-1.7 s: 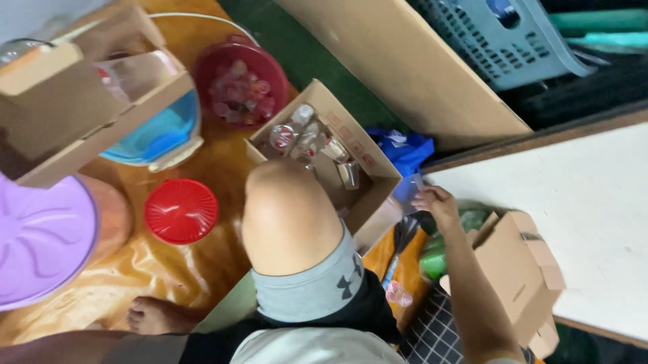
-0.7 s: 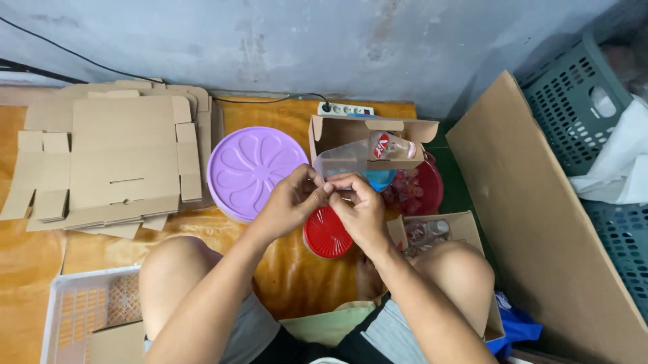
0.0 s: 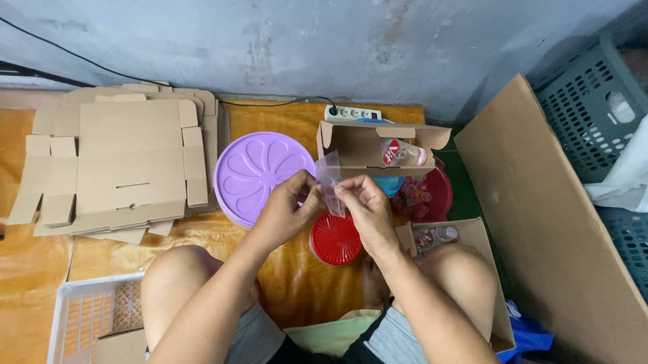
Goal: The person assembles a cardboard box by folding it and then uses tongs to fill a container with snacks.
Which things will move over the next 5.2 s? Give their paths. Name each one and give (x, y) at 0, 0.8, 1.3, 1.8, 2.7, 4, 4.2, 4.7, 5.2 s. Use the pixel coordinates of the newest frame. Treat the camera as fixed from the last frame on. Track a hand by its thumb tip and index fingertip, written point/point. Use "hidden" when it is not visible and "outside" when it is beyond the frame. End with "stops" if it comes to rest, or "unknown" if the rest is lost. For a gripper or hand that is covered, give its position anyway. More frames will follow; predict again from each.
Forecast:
small clear plastic zip bag: (330, 182) (256, 140) (236, 123) (241, 122) (238, 122) (238, 113) (242, 115) (238, 123) (239, 129)
round purple lid: (266, 178) (266, 178) (274, 174) (276, 176) (293, 163) (184, 155) (163, 165) stops
left hand: (321, 189)/(319, 194) (227, 148)/(233, 145) (202, 134)/(205, 127) (204, 130)/(208, 125) (206, 129)/(209, 123) (204, 120)/(208, 112) (209, 121)/(211, 116) (200, 131)/(201, 128) unknown
right hand: (337, 191)/(338, 188) (306, 212)/(305, 203) (283, 227)/(285, 223) (281, 231)/(284, 223) (277, 223)/(282, 216) (206, 226)/(211, 225) (204, 224)/(206, 224) (354, 202)/(350, 194) (491, 292)/(482, 298)

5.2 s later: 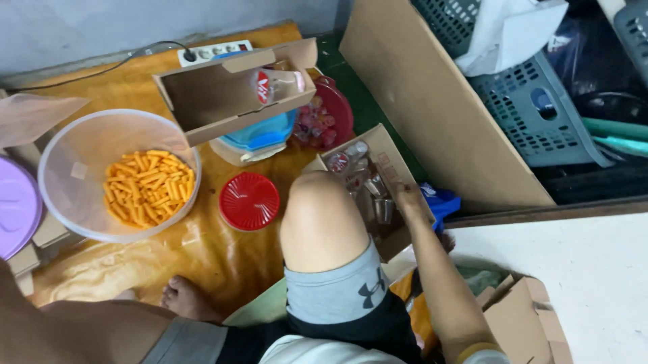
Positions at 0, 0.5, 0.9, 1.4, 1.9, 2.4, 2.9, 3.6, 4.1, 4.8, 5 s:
small clear plastic zip bag: outside outside outside outside (23, 129) (44, 122) (58, 130) (89, 157) (85, 145) (69, 138) (69, 136)
metal tongs: (354, 177) (349, 184) (330, 180) (294, 172) (169, 175) (164, 183) (171, 175) (159, 147) (163, 158) (177, 180) (169, 180)
right hand: (402, 182)/(398, 190) (347, 178)/(345, 183) (387, 167)/(387, 173) (345, 203)/(333, 164) (185, 177)/(193, 173) (179, 184)/(190, 179) (196, 190)/(199, 182) (194, 192)/(183, 163) (192, 197)/(180, 167) (205, 195)/(199, 174) (193, 175)/(187, 170)

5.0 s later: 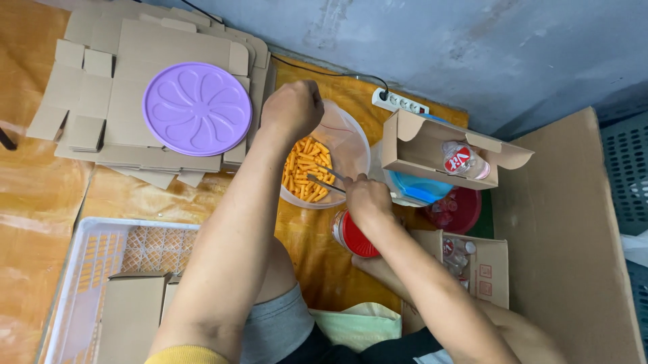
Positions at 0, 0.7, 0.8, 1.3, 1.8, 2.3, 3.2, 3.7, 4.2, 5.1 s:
small clear plastic zip bag: (332, 123) (331, 124) (332, 124) (332, 124) (331, 125) (330, 125) (327, 145) (324, 147) (325, 149) (323, 130)
metal tongs: (329, 180) (321, 168) (319, 165) (317, 162) (318, 163) (331, 176) (403, 184) (397, 178) (398, 176) (364, 191)
left hand: (312, 99)/(313, 107) (314, 101)/(315, 108) (314, 101)/(315, 109) (314, 101)/(315, 108) (313, 100)/(314, 109) (309, 101)/(310, 109) (316, 121)/(315, 117) (315, 125)/(317, 120) (312, 125)/(314, 122) (312, 101)/(309, 104)
right hand: (356, 192)/(352, 184) (347, 174)/(341, 171) (346, 171)/(341, 168) (343, 168)/(340, 167) (345, 170)/(342, 170) (361, 194)/(352, 186) (436, 230)/(426, 199) (432, 216)/(422, 188) (435, 215)/(427, 185) (390, 216)/(386, 192)

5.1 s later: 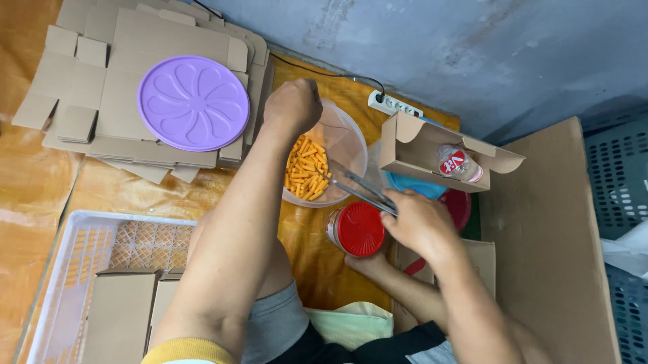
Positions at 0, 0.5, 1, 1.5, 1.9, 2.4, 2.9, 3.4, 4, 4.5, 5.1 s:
metal tongs: (362, 190) (308, 171) (311, 173) (349, 200) (396, 185) (382, 177) (398, 195) (323, 162) (312, 158) (311, 160) (351, 192)
right hand: (388, 215)/(384, 192) (320, 185)/(327, 180) (326, 188)/(330, 180) (373, 235)/(367, 212) (421, 242)/(425, 207) (406, 228)/(411, 195) (412, 237)/(421, 208) (341, 190)/(344, 174) (321, 173)/(326, 164) (324, 175)/(324, 165) (375, 226)/(370, 205)

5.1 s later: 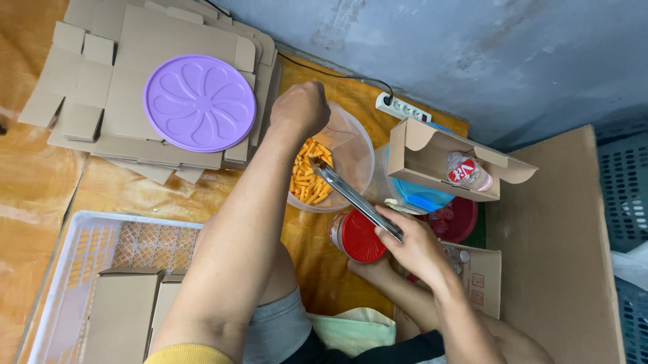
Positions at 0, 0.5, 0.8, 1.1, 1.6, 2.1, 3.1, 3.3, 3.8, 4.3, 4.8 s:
small clear plastic zip bag: (334, 129) (333, 137) (322, 140) (322, 139) (325, 127) (328, 124) (331, 126) (332, 128) (332, 127) stops
metal tongs: (354, 197) (398, 171) (380, 173) (376, 174) (389, 175) (336, 187) (310, 182) (307, 182) (303, 183) (329, 179) (401, 182)
left hand: (320, 103)/(318, 105) (316, 113)/(315, 112) (320, 116)/(317, 116) (323, 116)/(319, 118) (318, 107)/(314, 107) (318, 95)/(313, 98) (321, 101)/(316, 105) (322, 103)/(317, 107) (321, 103)/(317, 107) (320, 102)/(314, 106) (313, 102)/(311, 104)
right hand: (379, 232)/(374, 210) (411, 227)/(418, 198) (388, 222)/(396, 195) (384, 225)/(392, 199) (391, 230)/(403, 201) (359, 221)/(363, 197) (329, 194)/(332, 188) (325, 192)/(330, 190) (320, 194)/(323, 189) (352, 204)/(348, 193) (422, 237)/(422, 204)

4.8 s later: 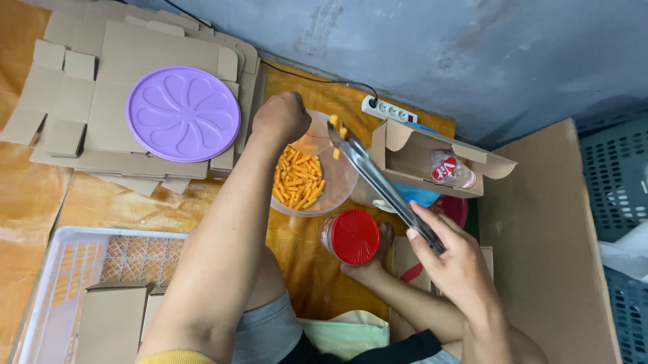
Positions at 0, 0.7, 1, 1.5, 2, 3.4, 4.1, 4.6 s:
metal tongs: (384, 186) (364, 180) (364, 172) (362, 202) (305, 180) (295, 177) (301, 178) (366, 208)
right hand: (407, 239)/(405, 207) (378, 217)/(381, 193) (378, 219)/(383, 192) (382, 238)/(385, 212) (323, 200)/(328, 187) (312, 193)/(313, 182) (323, 196)/(321, 187) (388, 248)/(386, 218)

